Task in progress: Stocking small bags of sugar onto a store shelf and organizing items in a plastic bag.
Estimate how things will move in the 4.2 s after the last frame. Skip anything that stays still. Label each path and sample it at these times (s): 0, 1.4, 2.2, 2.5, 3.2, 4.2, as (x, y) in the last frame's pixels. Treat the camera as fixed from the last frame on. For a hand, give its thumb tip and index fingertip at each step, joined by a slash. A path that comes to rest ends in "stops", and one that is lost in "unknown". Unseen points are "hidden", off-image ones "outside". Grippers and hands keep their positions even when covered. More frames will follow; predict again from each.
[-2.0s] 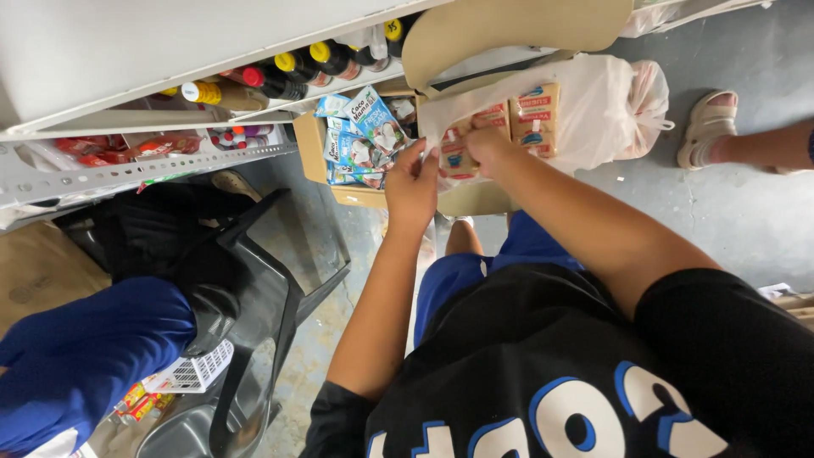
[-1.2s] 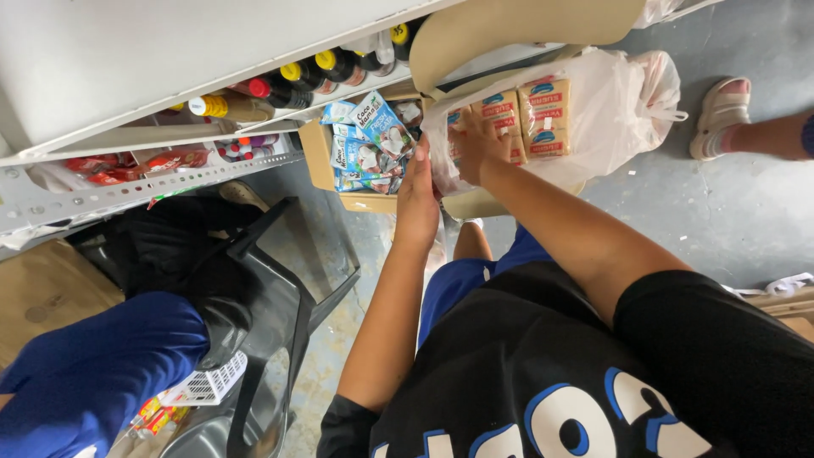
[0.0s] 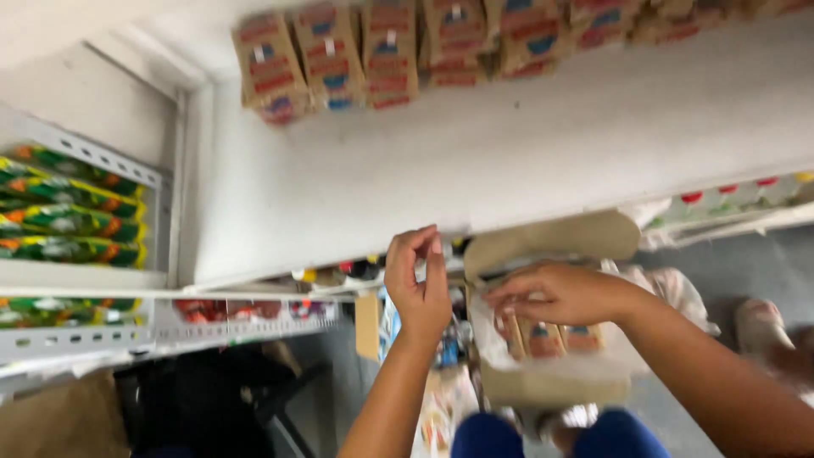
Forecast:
small brown sugar pack: (388, 45) (375, 63) (523, 393) (556, 424) (555, 441) (557, 412)
left hand: (436, 244)/(435, 233) (369, 86)/(385, 91) (494, 394)/(489, 358) (516, 410)/(527, 388) (513, 416)/(517, 400) (534, 402)/(544, 395)
right hand: (512, 311)/(489, 301) (408, 101)/(391, 95) (571, 324)/(564, 298) (599, 383)/(576, 354) outside/(603, 378) (605, 395)/(584, 383)

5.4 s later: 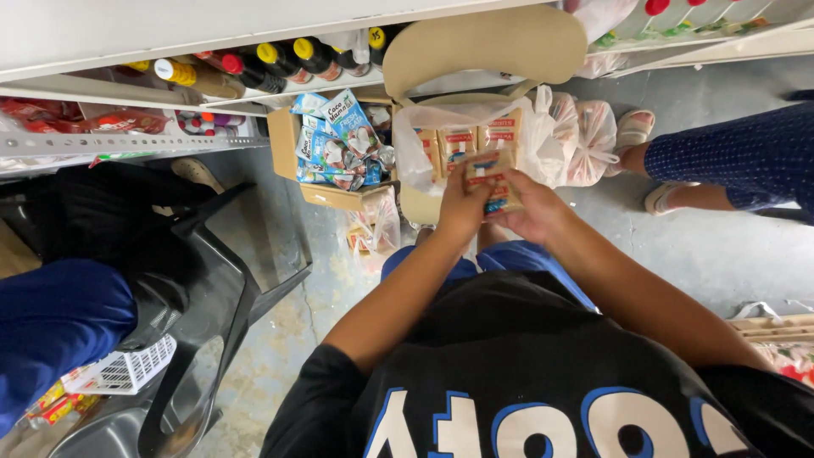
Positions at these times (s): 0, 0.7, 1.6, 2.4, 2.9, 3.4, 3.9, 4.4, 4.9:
small brown sugar pack: (491, 182) (460, 139) (448, 139) (464, 130) stops
left hand: (492, 180)/(479, 159) (440, 149)/(414, 153) (426, 132)/(424, 142) (419, 120)/(411, 115) (396, 98)/(433, 124) outside outside outside outside
right hand: (505, 169)/(484, 173) (470, 144)/(470, 124) (463, 166)/(463, 126) (456, 171)/(438, 163) (440, 155)/(433, 153) outside outside outside outside

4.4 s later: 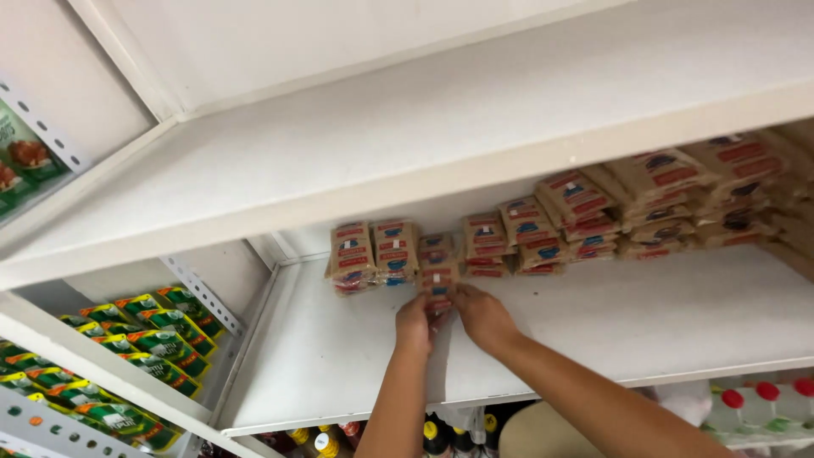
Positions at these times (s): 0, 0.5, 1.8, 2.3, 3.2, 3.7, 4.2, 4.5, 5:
small brown sugar pack: (438, 280) (472, 352) outside outside outside outside outside outside outside
left hand: (423, 294)/(433, 291) (460, 369)/(460, 358) outside outside outside outside outside outside outside
right hand: (460, 304)/(452, 291) (510, 365)/(508, 345) outside outside outside outside outside outside outside

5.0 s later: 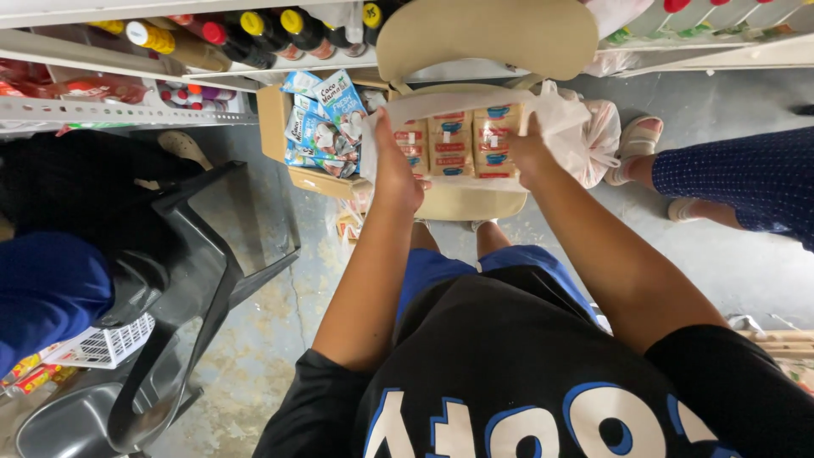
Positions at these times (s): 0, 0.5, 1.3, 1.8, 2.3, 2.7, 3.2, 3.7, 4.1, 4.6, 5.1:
white plastic bag: (471, 137) (481, 131) (493, 136) (439, 93) stops
small brown sugar pack: (411, 148) (411, 148) (414, 131) (392, 118) stops
small brown sugar pack: (450, 142) (450, 142) (456, 133) (434, 115) stops
small brown sugar pack: (496, 140) (496, 140) (499, 134) (470, 107) stops
small brown sugar pack: hidden hidden hidden hidden hidden hidden hidden hidden outside (327, 106) (321, 144)
left hand: (378, 111)/(396, 116) (394, 115)/(415, 125) (422, 118)/(420, 117) (404, 155)/(405, 134) outside outside outside outside outside (305, 138)/(304, 83) (313, 152)/(386, 181)
right hand: (503, 133)/(530, 113) (583, 77)/(578, 64) (558, 120)/(570, 106) (499, 130)/(486, 112) outside unknown

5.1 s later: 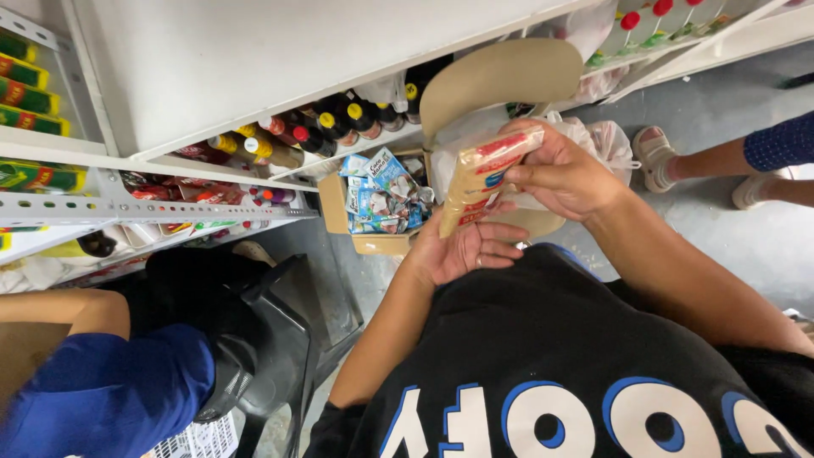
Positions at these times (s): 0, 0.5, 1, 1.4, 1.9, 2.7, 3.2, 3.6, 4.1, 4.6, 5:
white plastic bag: (477, 142) (477, 142) (477, 142) (477, 142) (500, 124) (501, 138) (509, 141) (512, 148) (507, 121) stops
small brown sugar pack: (491, 172) (491, 172) (491, 172) (491, 172) (491, 172) (491, 172) (491, 172) (490, 165) (459, 132) hidden hidden
small brown sugar pack: (529, 153) (529, 153) (529, 153) (529, 153) (529, 153) (529, 153) (529, 153) (518, 145) (491, 120) hidden hidden
small brown sugar pack: (486, 176) (493, 184) (527, 179) (502, 185) (459, 177) (459, 175) (460, 174) (461, 173) (459, 161) stops
left hand: (458, 194)/(511, 204) (472, 200)/(470, 179) (527, 201)/(534, 169) (475, 175)/(438, 155) (438, 166)/(442, 172) (432, 162)/(442, 162) (443, 164)/(456, 167) (415, 169)/(440, 172) (365, 135)/(361, 133) outside outside
right hand: (512, 174)/(501, 139) (539, 166)/(524, 155) (542, 158)/(520, 170) (508, 164)/(499, 160) (459, 167)/(455, 153) (466, 174)/(448, 158) (508, 108)/(506, 71) (503, 115)/(501, 79) (464, 105)/(447, 109) outside outside

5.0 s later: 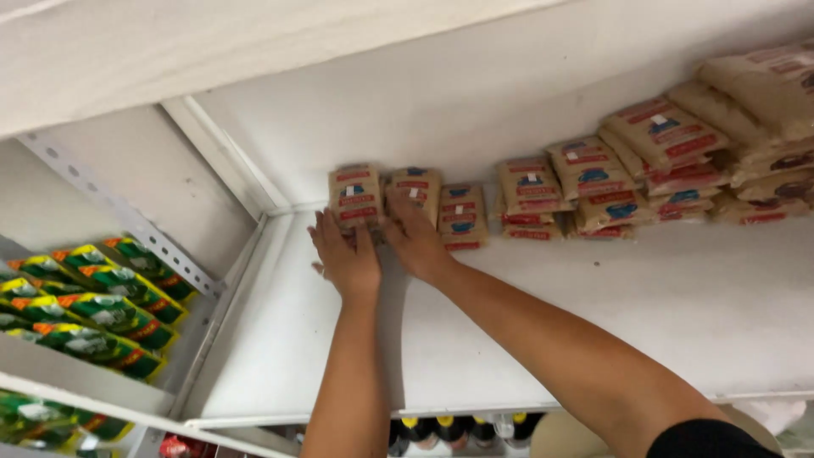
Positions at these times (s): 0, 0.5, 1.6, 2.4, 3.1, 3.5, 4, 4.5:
small brown sugar pack: (357, 197) (394, 225) outside outside outside outside outside outside
left hand: (360, 222)/(324, 210) (381, 233)/(365, 223) outside outside outside outside outside outside
right hand: (383, 218)/(390, 190) (415, 221)/(419, 217) outside outside outside outside outside outside

